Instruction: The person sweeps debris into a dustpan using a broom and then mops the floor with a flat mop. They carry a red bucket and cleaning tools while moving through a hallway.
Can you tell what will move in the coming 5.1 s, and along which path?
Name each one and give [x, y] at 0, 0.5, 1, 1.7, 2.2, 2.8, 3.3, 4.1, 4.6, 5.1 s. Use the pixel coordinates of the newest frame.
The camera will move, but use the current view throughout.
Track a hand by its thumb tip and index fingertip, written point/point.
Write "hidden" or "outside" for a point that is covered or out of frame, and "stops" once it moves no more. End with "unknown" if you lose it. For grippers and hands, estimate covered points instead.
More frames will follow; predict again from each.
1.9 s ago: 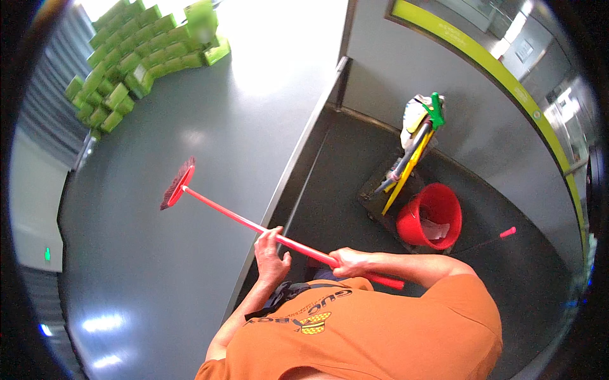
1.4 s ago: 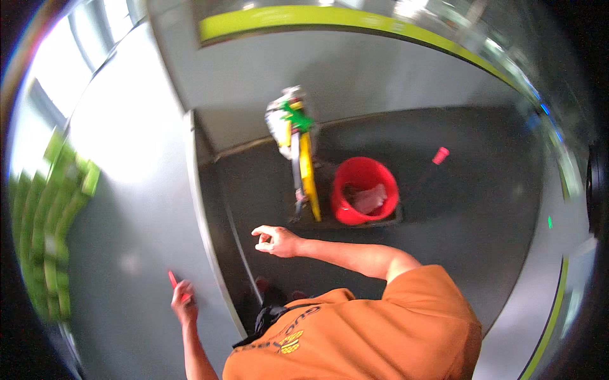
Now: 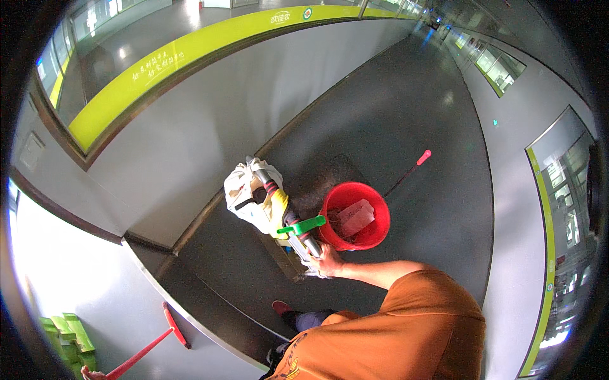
red broom: [147, 349] hidden hidden [133, 341] [149, 333] [121, 346] [97, 351] [107, 307] [150, 339] outside
cleaning cart with red bucket and supplies: [306, 217] [304, 219] [310, 232] [316, 233] [304, 226] [308, 221] [312, 224] [310, 223] [300, 237] [307, 258]
right hand: [309, 257]/[310, 252] [316, 263]/[317, 260] [329, 269]/[330, 264] [333, 269]/[332, 265] [317, 271]/[319, 267] [318, 244]/[326, 234] [326, 242]/[330, 237] [319, 251]/[325, 249] [303, 288]/[311, 282] outside

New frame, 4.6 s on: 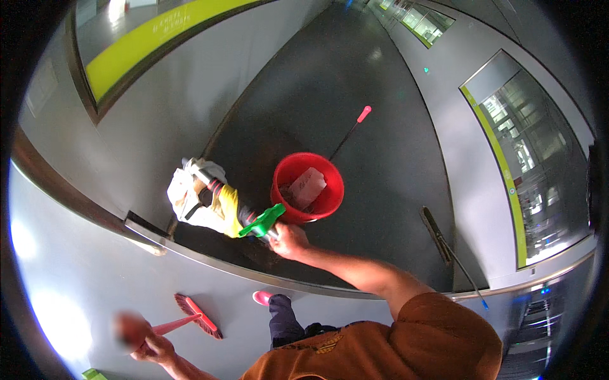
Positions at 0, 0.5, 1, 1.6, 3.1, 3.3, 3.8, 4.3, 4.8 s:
red broom: [173, 326] outside [285, 372] [362, 364] [464, 327] [464, 328] [459, 316] [459, 321] [458, 336]
flat mop with blue grip: [455, 258] [455, 258] [455, 258] [455, 258] [455, 258] [455, 258] [455, 258] [453, 272] [452, 275]
cleaning cart with red bucket and supplies: [257, 204] [273, 228] stops
left hand: [137, 325]/[122, 317] outside [293, 369]/[291, 368] [354, 376]/[352, 375] [460, 336]/[458, 336] [462, 333]/[461, 333] [458, 322]/[456, 322] [459, 317]/[458, 317] [457, 330]/[455, 329]
right hand: [274, 239]/[279, 233] [385, 343]/[386, 337] outside outside [452, 367]/[451, 365] [467, 352]/[467, 350] [481, 315]/[481, 312] [468, 300]/[467, 296] [467, 295]/[466, 295]

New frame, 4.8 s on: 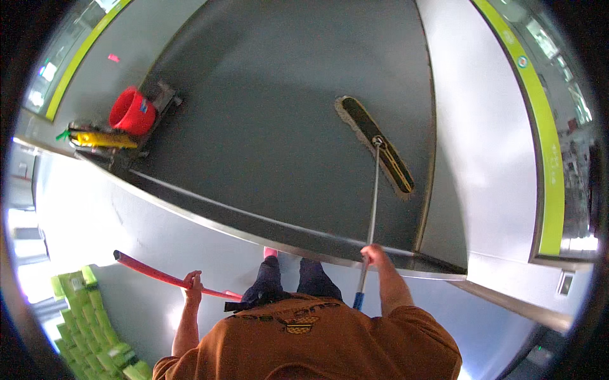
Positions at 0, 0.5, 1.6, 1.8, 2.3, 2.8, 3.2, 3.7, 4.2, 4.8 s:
red broom: [176, 281] [185, 291] [189, 288] [196, 272] [196, 287] [194, 315] [189, 295] [225, 337] [385, 346] [392, 330]
flat mop with blue grip: [374, 199] [399, 186] [315, 202] [312, 199] [259, 199] [184, 229] [191, 262] [191, 262] [235, 266] [213, 179]
left hand: [197, 274]/[199, 273] [204, 280]/[207, 279] [208, 278]/[210, 275] [218, 268]/[221, 266] [220, 274]/[223, 272] [208, 295]/[210, 292] [204, 287]/[205, 281] [255, 298]/[249, 276] [233, 250]/[234, 244] [225, 137]/[218, 143]
right hand: [367, 248]/[368, 248] [412, 234]/[416, 235] [375, 265]/[378, 255] [362, 253]/[365, 240] [264, 216]/[263, 207] [158, 260]/[168, 240] [167, 263]/[167, 253] [229, 330]/[245, 332] unknown

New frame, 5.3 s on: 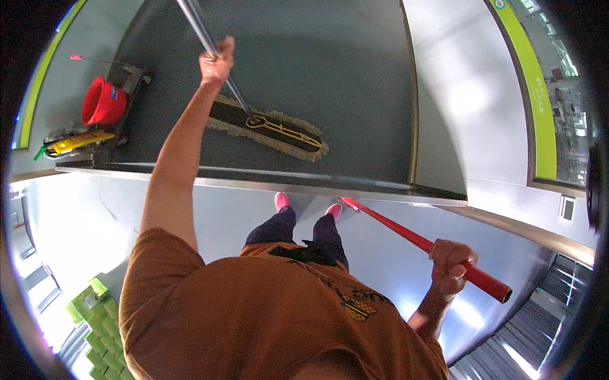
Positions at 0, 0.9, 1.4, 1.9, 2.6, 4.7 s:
red broom: [409, 236] [393, 222] [391, 218] [392, 216] [393, 214] [378, 249]
flat mop with blue grip: [224, 71] [200, 91] [205, 91] [209, 82] [210, 89] hidden
left hand: [233, 38]/[229, 53] [225, 79]/[221, 92] [235, 86]/[229, 100] [234, 79]/[228, 91] [237, 91]/[231, 103] unknown
right hand: [460, 271]/[451, 268] [447, 251]/[438, 256] [441, 246]/[432, 252] [436, 246]/[430, 252] [433, 246]/[428, 250] [399, 220]/[410, 227]

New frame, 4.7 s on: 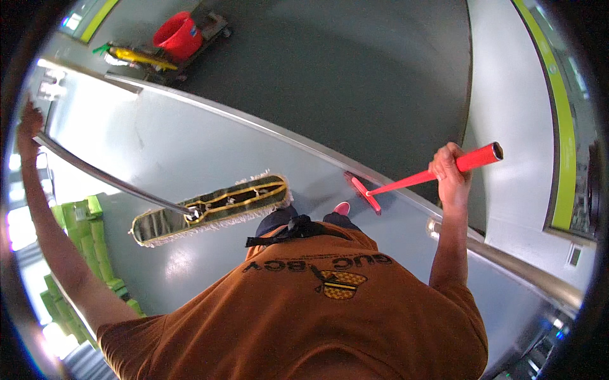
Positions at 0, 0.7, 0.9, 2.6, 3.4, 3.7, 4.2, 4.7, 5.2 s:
red broom: [414, 180] [325, 200] [337, 188] hidden [464, 172] [475, 222] [526, 311] [571, 263] [459, 93]
flat mop with blue grip: hidden [152, 158] [177, 126] [204, 95] [196, 87] [198, 83] [195, 67] stops
right hand: [441, 148]/[448, 165] [369, 172]/[375, 188] [379, 165]/[387, 179] unknown

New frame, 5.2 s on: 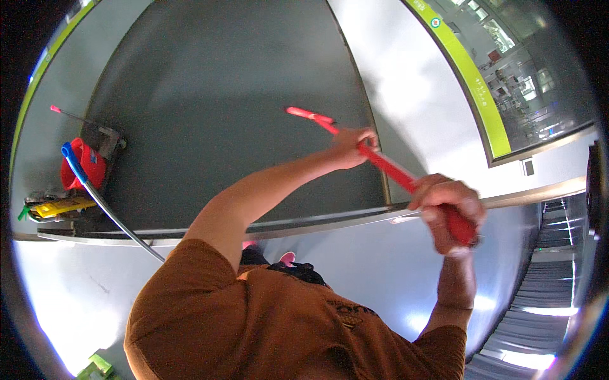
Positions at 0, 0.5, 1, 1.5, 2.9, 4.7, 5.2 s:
red broom: [376, 159] [269, 113] [273, 113] [291, 146] [335, 161] [250, 154] [183, 140]
left hand: [373, 149]/[371, 144] [283, 112]/[280, 106] [287, 124]/[286, 120] [313, 161]/[301, 159] [348, 176]/[337, 173] [272, 168]/[270, 163] [193, 146]/[193, 143]
right hand: [428, 210]/[438, 205] [269, 123]/[275, 115] [277, 116]/[282, 111] [329, 174]/[333, 173] [353, 180]/[354, 182] [271, 159]/[281, 162] [196, 138]/[193, 140]

